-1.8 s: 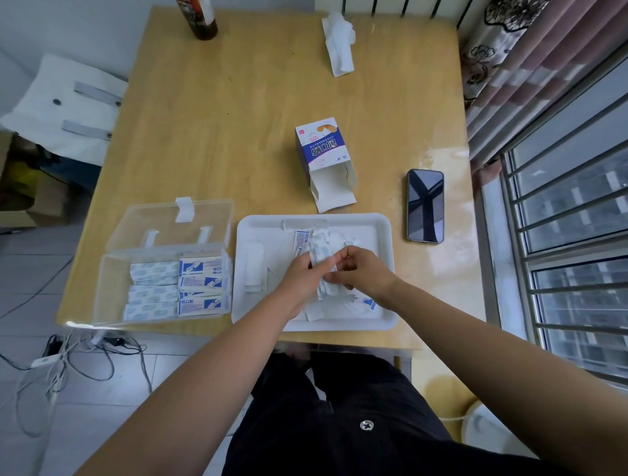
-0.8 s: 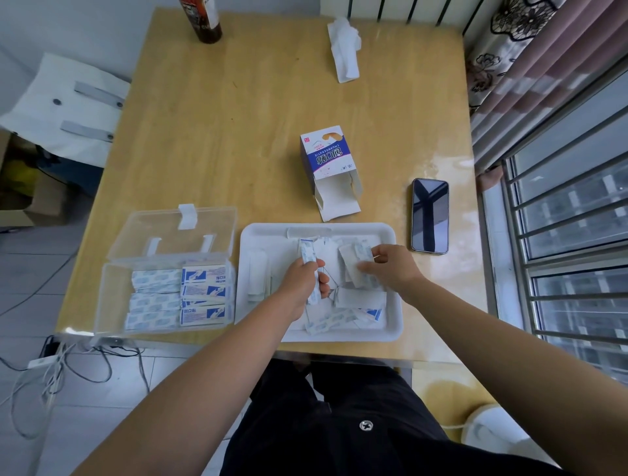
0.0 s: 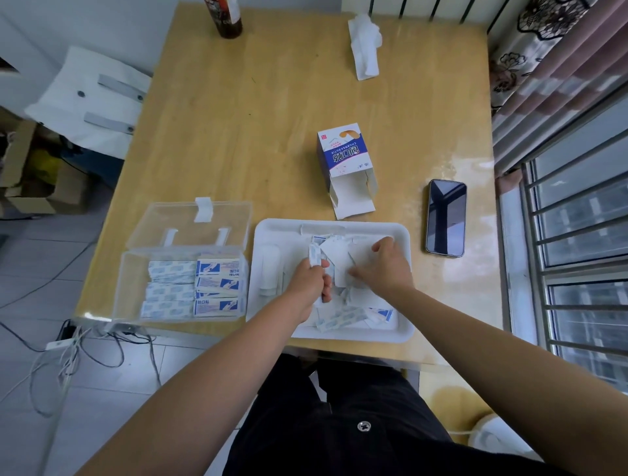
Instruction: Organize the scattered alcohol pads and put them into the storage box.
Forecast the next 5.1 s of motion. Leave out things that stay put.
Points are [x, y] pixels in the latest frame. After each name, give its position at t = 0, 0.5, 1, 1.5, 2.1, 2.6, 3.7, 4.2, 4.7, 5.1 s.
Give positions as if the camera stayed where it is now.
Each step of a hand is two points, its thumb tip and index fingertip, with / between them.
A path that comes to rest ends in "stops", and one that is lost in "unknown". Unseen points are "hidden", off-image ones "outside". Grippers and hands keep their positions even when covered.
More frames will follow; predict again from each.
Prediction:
stack of pale blue patterned packets: [315, 261] [313, 262] [326, 251] [308, 251] [278, 260] [299, 276] [320, 280] [326, 274] [336, 281] [331, 266]
stack of blue and white packets: hidden [364, 256] [341, 250] [335, 255] [309, 256] [291, 256] stops
left hand: [315, 274]/[326, 267] [311, 272]/[322, 267] [347, 254]/[346, 260] [327, 258]/[329, 258] [288, 269]/[297, 267] [304, 287]/[312, 288] [310, 275]/[325, 265] [324, 278]/[316, 265] [323, 286]/[326, 271] [315, 268]/[314, 264]
right hand: [352, 269]/[373, 253] [369, 264]/[375, 251] [343, 261]/[349, 261] [333, 255]/[340, 261] [311, 263]/[316, 259] [351, 331]/[339, 309] [312, 292]/[316, 293] [343, 283]/[349, 275] [346, 288]/[344, 274] [348, 267]/[347, 267]

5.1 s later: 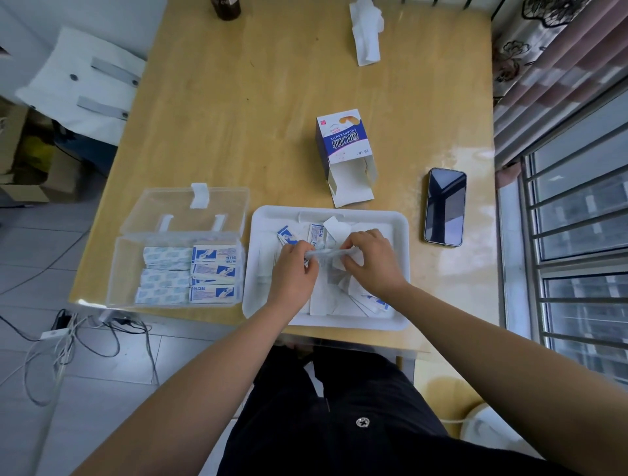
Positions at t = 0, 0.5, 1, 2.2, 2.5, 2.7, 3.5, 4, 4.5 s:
stack of pale blue patterned packets: [329, 253] [313, 232] [283, 227] [183, 243] [175, 252] [173, 254] [195, 258] [191, 255] hidden
left hand: [313, 255]/[312, 252] [303, 230]/[304, 243] [269, 237]/[262, 218] [137, 249]/[141, 238] [116, 258]/[112, 254] [118, 261]/[112, 255] [148, 263]/[160, 255] [160, 273]/[166, 266] [162, 248]/[169, 247]
right hand: [346, 255]/[345, 255] [313, 228]/[320, 241] [292, 218]/[290, 234] [181, 255]/[183, 250] [177, 259]/[174, 251] [176, 257]/[170, 251] [197, 273]/[180, 264] [187, 270]/[187, 270] [220, 235]/[201, 238]

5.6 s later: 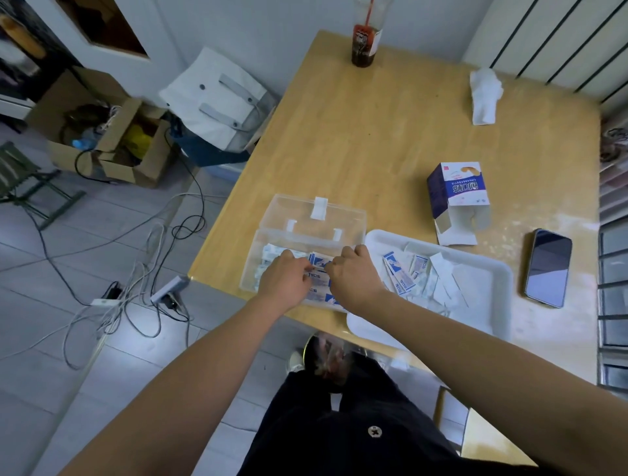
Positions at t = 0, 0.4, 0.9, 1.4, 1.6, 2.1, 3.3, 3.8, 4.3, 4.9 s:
stack of blue and white packets: [397, 273] [397, 273] [394, 265] [411, 272] [419, 250] [394, 258] [397, 266] [415, 261] [415, 262] [436, 283]
left hand: [306, 270]/[310, 262] [305, 266]/[305, 260] [369, 260]/[367, 261] [395, 258]/[397, 257] [409, 258]/[393, 257] [386, 264]/[398, 264] [391, 272]/[397, 275] [413, 269]/[407, 272] [402, 266]/[394, 270] [428, 284]/[444, 295]
right hand: [340, 280]/[338, 284] [336, 272]/[329, 276] [386, 283]/[411, 264] [404, 285]/[411, 283] [405, 270]/[418, 265] [448, 286]/[440, 285] [417, 277]/[417, 274] [420, 269]/[419, 266] [424, 273]/[428, 273] [433, 268]/[434, 259]

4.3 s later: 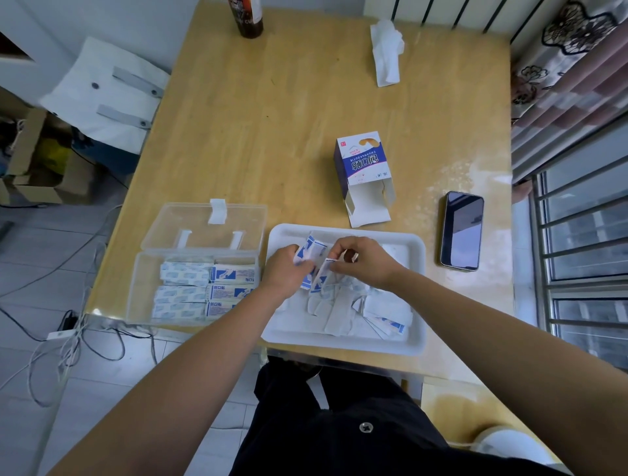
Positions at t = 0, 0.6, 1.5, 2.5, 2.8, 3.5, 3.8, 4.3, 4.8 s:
stack of blue and white packets: [311, 257] [325, 278] [349, 293] [333, 285] [333, 270] [324, 271] stops
loose bunch of white patterned packets: hidden hidden hidden [380, 281] [362, 278] [362, 272] [354, 275] stops
left hand: [311, 259]/[305, 263] [331, 277]/[347, 286] [352, 297]/[363, 302] [344, 290]/[346, 291] [359, 271]/[353, 279] [339, 265]/[346, 265] [342, 269]/[344, 271] [345, 264]/[344, 271] [338, 271]/[339, 271]
right hand: [328, 265]/[332, 264] [333, 260]/[333, 249] [357, 285]/[347, 282] [383, 295]/[398, 297] [351, 281]/[363, 286] [354, 269]/[348, 264] [343, 276]/[342, 268] [355, 273]/[347, 268] [351, 276]/[345, 270]

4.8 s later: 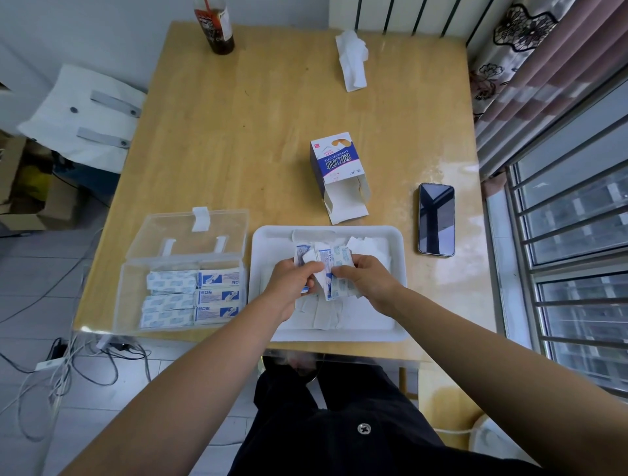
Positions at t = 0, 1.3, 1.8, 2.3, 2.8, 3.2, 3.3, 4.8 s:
stack of blue and white packets: [306, 263] [300, 268] [303, 267] [301, 258] [307, 265] [320, 253] [310, 252] [300, 256]
loose bunch of white patterned packets: [339, 269] [347, 268] [348, 266] [337, 275] [356, 274] [354, 278] [349, 271] [354, 261]
left hand: [321, 266]/[322, 266] [301, 260]/[306, 265] [299, 256]/[317, 260] [321, 264]/[320, 262] [311, 252]/[325, 260] [345, 256]/[335, 262] [328, 258]/[324, 262] [318, 251]/[313, 267]
right hand: [334, 269]/[328, 265] [346, 269]/[344, 266] [345, 266]/[343, 262] [327, 280]/[325, 280] [345, 269]/[341, 263] [345, 275]/[333, 269] [345, 272]/[336, 269] [350, 272]/[338, 262]

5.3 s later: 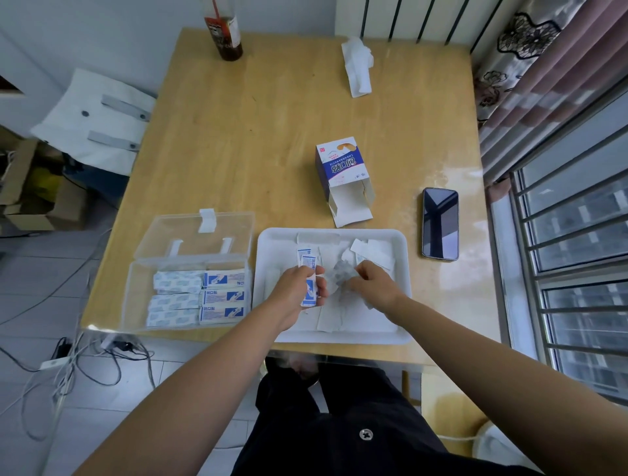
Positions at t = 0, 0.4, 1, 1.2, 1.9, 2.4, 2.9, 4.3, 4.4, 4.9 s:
stack of blue and white packets: [308, 277] [326, 280] [325, 268] [308, 256] [214, 283] [218, 282] [220, 276] stops
left hand: [309, 273]/[323, 273] [327, 287]/[331, 298] [310, 255]/[319, 268] [288, 244]/[289, 262] [205, 275]/[214, 273] [206, 288]/[208, 287] [207, 277]/[204, 279] [315, 287]/[318, 286] [315, 286]/[318, 286] [343, 266]/[360, 262]
right hand: [352, 281]/[355, 282] [333, 282]/[328, 257] [337, 269]/[331, 271] [315, 258]/[317, 267] [220, 283]/[222, 276] [233, 278]/[239, 274] [248, 263]/[255, 258] [345, 288]/[359, 285] [346, 291]/[359, 292] [336, 281]/[337, 282]

